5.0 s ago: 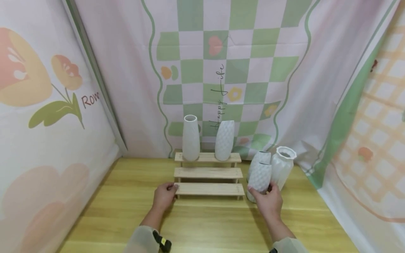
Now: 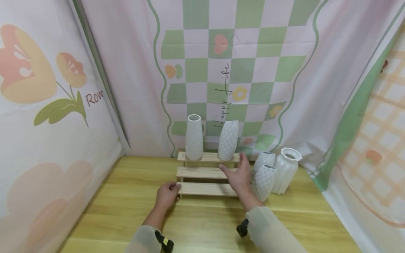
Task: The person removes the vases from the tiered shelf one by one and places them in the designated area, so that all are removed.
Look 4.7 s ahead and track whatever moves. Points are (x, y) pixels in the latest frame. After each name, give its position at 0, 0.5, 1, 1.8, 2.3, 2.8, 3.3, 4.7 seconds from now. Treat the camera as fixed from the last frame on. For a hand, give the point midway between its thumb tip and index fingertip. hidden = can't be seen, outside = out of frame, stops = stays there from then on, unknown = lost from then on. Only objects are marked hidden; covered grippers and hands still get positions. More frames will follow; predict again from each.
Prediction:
white diamond-textured vase: (228, 141) (228, 141) (228, 140) (228, 141) (229, 142) (229, 145) (229, 149) (234, 161)
right hand: (240, 158) (236, 152) (234, 146) (235, 144) (235, 146) (234, 150) (235, 153) (240, 166)

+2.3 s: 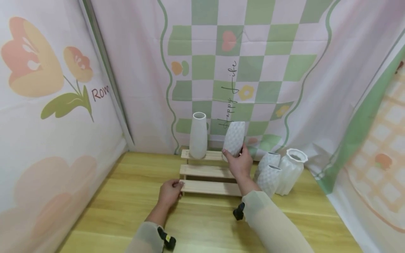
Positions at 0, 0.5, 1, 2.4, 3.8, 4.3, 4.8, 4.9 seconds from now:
white diamond-textured vase: (234, 141) (234, 144) (234, 148) (238, 161) (253, 178) (260, 184) (267, 189) (270, 190)
right hand: (239, 145) (239, 149) (239, 153) (244, 166) (257, 183) (265, 190) (272, 196) (274, 196)

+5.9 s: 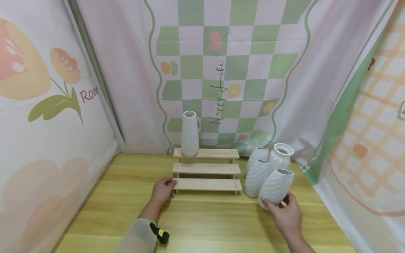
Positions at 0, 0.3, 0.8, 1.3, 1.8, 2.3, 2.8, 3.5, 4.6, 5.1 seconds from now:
right hand: (280, 194) (283, 192) (285, 190) (285, 188) (283, 187) (284, 187) (284, 187) (287, 189) (275, 189) (268, 189)

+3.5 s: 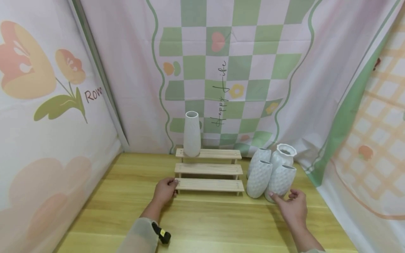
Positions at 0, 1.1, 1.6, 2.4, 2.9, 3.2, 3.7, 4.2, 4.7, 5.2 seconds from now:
right hand: (290, 191) (277, 190) (271, 190) (258, 186) (248, 180) (240, 177) (231, 170) (223, 162) (218, 157) (213, 154)

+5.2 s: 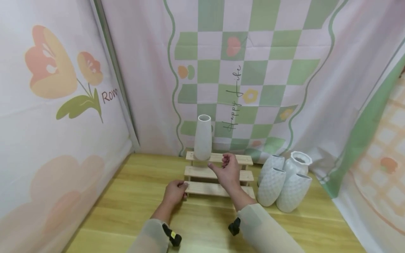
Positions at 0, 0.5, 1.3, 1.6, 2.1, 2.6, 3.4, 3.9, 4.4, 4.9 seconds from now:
tall smooth white vase with handle: (203, 138) (203, 138) (203, 138) (203, 138) (203, 137) (204, 138) (207, 144) (210, 151) (214, 155) (217, 160)
right hand: (224, 159) (219, 156) (211, 146) (210, 145) (211, 145) (212, 146) (214, 151) (218, 159) (222, 163) (225, 168)

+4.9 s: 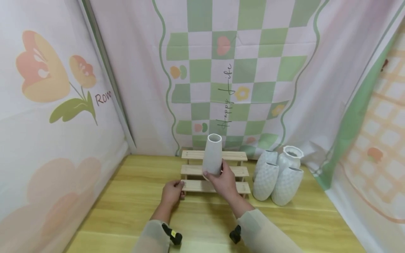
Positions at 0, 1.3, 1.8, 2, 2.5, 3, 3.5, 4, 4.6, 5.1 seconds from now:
tall smooth white vase with handle: (212, 157) (224, 164) (230, 167) (232, 168) (238, 172) (245, 175) (251, 180) (260, 185) (272, 191) (275, 192)
right hand: (220, 165) (232, 173) (237, 175) (239, 176) (245, 180) (251, 184) (257, 188) (265, 194) (277, 200) (281, 202)

